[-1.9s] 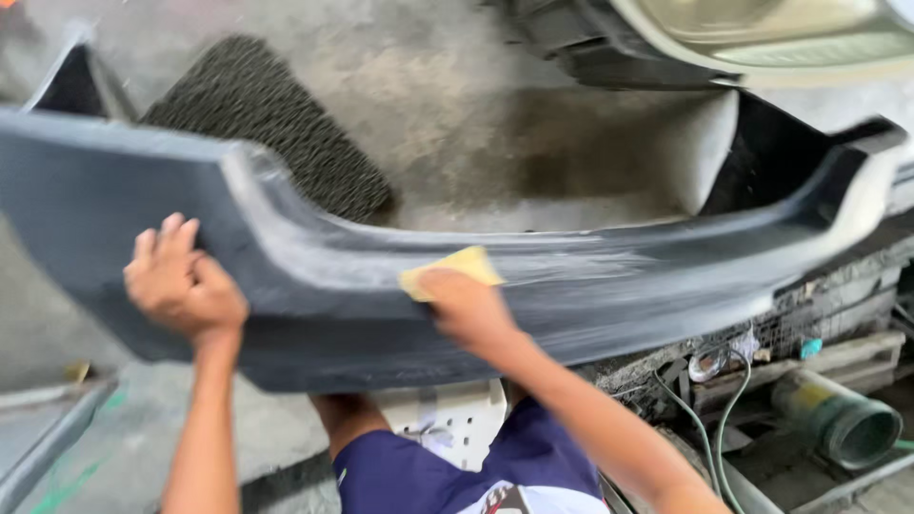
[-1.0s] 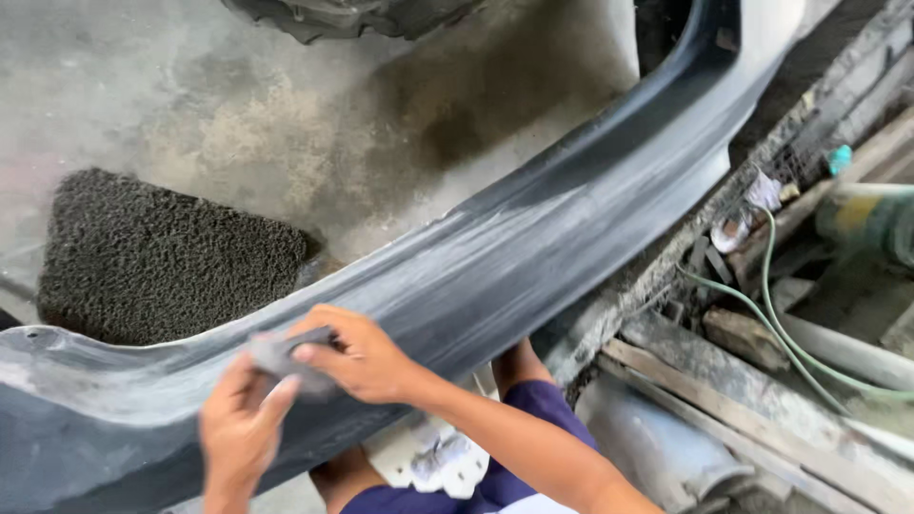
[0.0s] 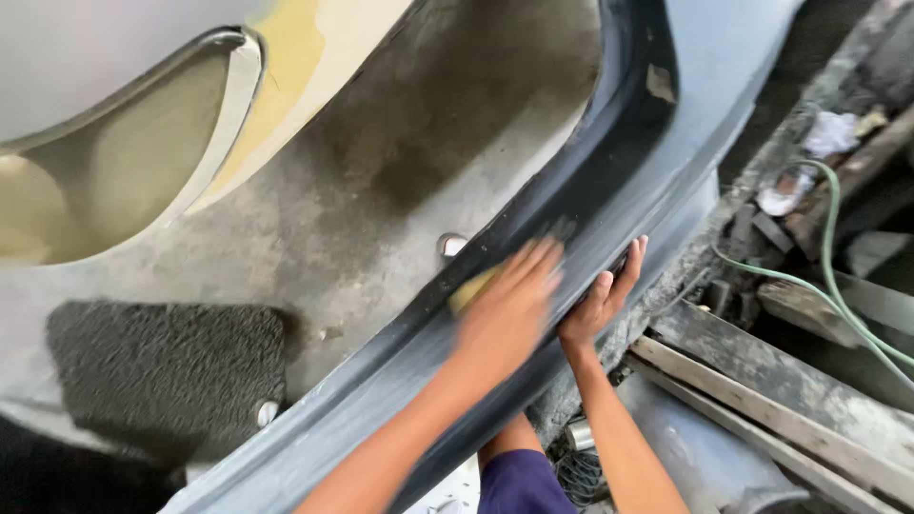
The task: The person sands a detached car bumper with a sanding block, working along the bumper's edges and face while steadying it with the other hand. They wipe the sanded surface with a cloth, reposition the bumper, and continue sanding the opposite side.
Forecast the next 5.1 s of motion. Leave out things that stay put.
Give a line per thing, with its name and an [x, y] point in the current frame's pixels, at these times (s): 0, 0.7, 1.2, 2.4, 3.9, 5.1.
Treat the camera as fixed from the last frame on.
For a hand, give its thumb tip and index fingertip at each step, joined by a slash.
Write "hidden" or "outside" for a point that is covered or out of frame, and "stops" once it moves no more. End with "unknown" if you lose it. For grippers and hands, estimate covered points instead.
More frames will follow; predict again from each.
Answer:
yellow and grey sandpaper piece: [483, 288] [435, 312] [579, 165] [468, 253] [384, 360] [318, 394]
left hand: [541, 293]/[555, 258] [480, 324]/[493, 288] [652, 141]/[658, 112] [470, 278]/[486, 251] [365, 376]/[386, 342] [303, 415]/[317, 386]
right hand: [609, 269]/[637, 237] [596, 283]/[618, 253] [590, 281]/[611, 255] [584, 279]/[605, 251] [604, 281]/[626, 253] [613, 277]/[633, 247]

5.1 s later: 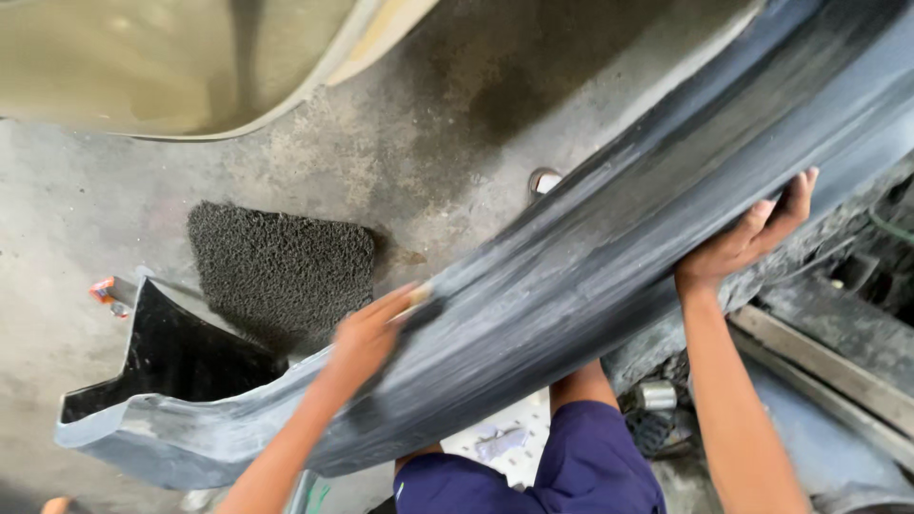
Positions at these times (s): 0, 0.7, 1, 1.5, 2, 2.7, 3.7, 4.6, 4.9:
dark grey car bumper: [571, 286] [570, 292] [581, 293] [583, 295] [592, 290] [643, 200] [611, 247] [609, 250] [607, 274]
yellow and grey sandpaper piece: [416, 298] [368, 348] [621, 165] [736, 51] [680, 81] outside outside [699, 25] outside
left hand: [401, 316]/[416, 291] [345, 361]/[369, 338] [589, 184]/[616, 151] [710, 66]/[750, 29] [650, 94]/[697, 62] [731, 8]/outside outside [713, 61]/[712, 51] outside
right hand: [767, 208]/[802, 175] [755, 212]/[790, 179] [756, 208]/[787, 178] [718, 213]/[752, 189] [692, 215]/[720, 192] [650, 204]/[684, 183] [686, 216]/[713, 193] stops

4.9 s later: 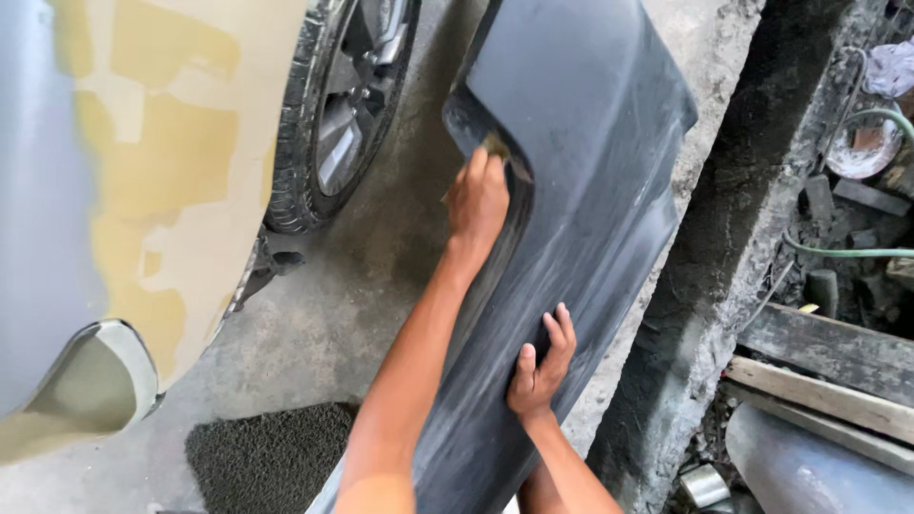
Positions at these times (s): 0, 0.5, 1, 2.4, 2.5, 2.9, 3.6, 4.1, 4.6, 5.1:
dark grey car bumper: [478, 414] [490, 397] [480, 430] [431, 432] [479, 418] [470, 412] [451, 414] [458, 420] [461, 430] [450, 445]
yellow and grey sandpaper piece: [490, 148] [482, 120] [511, 199] [469, 114] [491, 153] [428, 87] [377, 113] [403, 145] [432, 310] [418, 355]
left hand: [496, 160]/[497, 163] [490, 105]/[490, 99] [545, 198]/[552, 181] [475, 109]/[474, 102] [498, 141]/[498, 145] [439, 75]/[441, 86] [429, 148]/[429, 145] [454, 160]/[455, 160] [479, 307]/[483, 280] [454, 361]/[458, 341]
right hand: [530, 343]/[548, 315] [536, 340]/[556, 311] [534, 337]/[555, 306] [525, 343]/[545, 316] [522, 346]/[542, 318] [513, 351]/[534, 323] [499, 352]/[521, 326] [506, 350]/[527, 323] [519, 348]/[538, 320] [527, 345]/[548, 318]

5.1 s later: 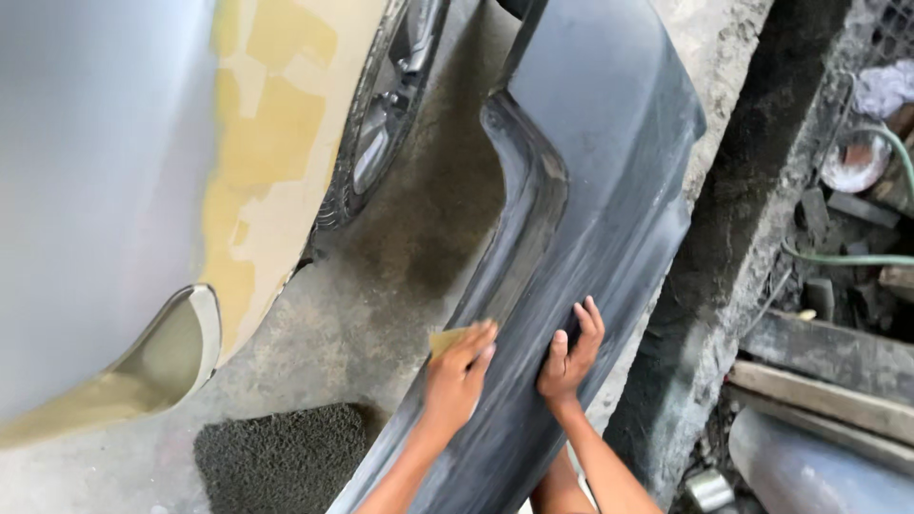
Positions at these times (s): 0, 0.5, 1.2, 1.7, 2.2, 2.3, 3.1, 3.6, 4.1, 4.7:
dark grey car bumper: [486, 428] [484, 439] [496, 412] [486, 409] [484, 405] [482, 416] [483, 403] [488, 418] stops
yellow and grey sandpaper piece: [454, 340] [470, 318] [522, 204] [493, 233] [475, 189] [483, 163] [488, 171] [492, 173] [492, 177] [472, 219]
left hand: [490, 346]/[493, 326] [500, 335]/[507, 313] [531, 197]/[523, 215] [502, 224]/[499, 219] [495, 185]/[499, 179] [480, 190]/[485, 184] [483, 198]/[489, 195] [498, 187]/[500, 170] [487, 200]/[484, 199] [484, 198]/[482, 192]
right hand: [561, 331]/[579, 305] [560, 331]/[576, 305] [539, 337]/[558, 313] [530, 334]/[549, 311] [519, 346]/[539, 322] stops

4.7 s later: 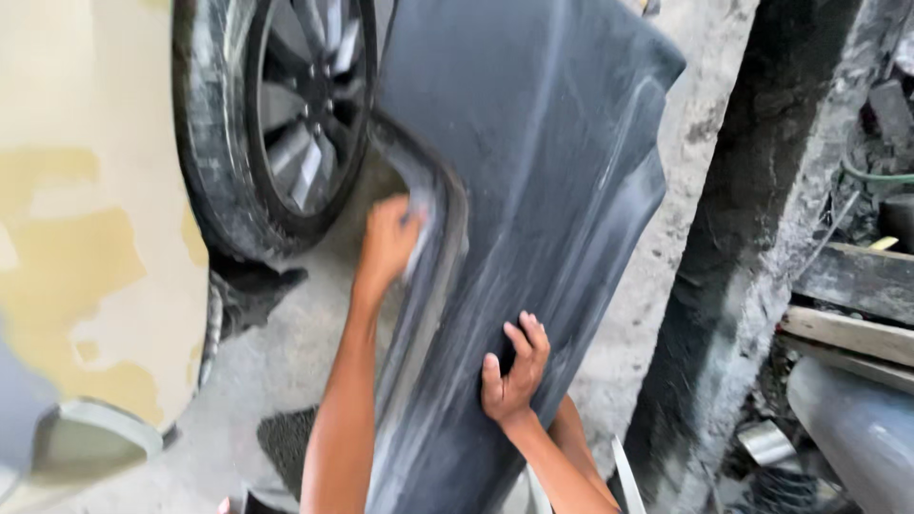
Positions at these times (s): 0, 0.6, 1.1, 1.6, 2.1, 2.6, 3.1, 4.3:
dark grey car bumper: [450, 428] [450, 434] [452, 430] [451, 433] [453, 435] [460, 431] [471, 418] [445, 435]
yellow and grey sandpaper piece: [420, 221] [439, 223] [427, 272] [417, 242] [394, 142] [415, 145] [396, 128] [380, 108]
left hand: [428, 197]/[427, 189] [438, 227]/[436, 224] [432, 281]/[437, 267] [421, 249]/[424, 236] [377, 102]/[374, 117] [400, 120]/[400, 133] [395, 109]/[397, 122] [383, 109]/[390, 125]
right hand: [489, 355]/[510, 326] [495, 352]/[516, 322] [498, 351]/[520, 321] [500, 355]/[521, 324] [500, 356]/[522, 326] [503, 352]/[525, 322] [504, 343]/[526, 311] [500, 349]/[523, 316]

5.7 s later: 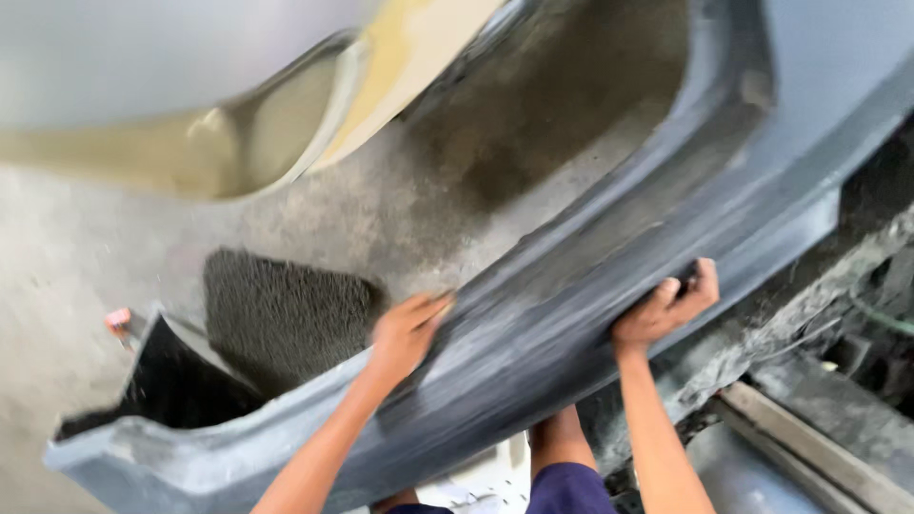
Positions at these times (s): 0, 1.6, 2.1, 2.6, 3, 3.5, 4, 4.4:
dark grey car bumper: [536, 336] hidden [457, 380] [335, 454] [311, 474] [273, 488] [266, 503] [289, 478]
yellow and grey sandpaper piece: [444, 300] [339, 398] [380, 296] [288, 401] [328, 381] [230, 404] [215, 391] [190, 406]
left hand: [437, 318]/[450, 295] [346, 406]/[362, 390] [388, 296]/[393, 284] [268, 416]/[265, 392] [193, 463]/[181, 454] [198, 460]/[190, 447] [194, 459]/[184, 446] [205, 454]/[197, 441]

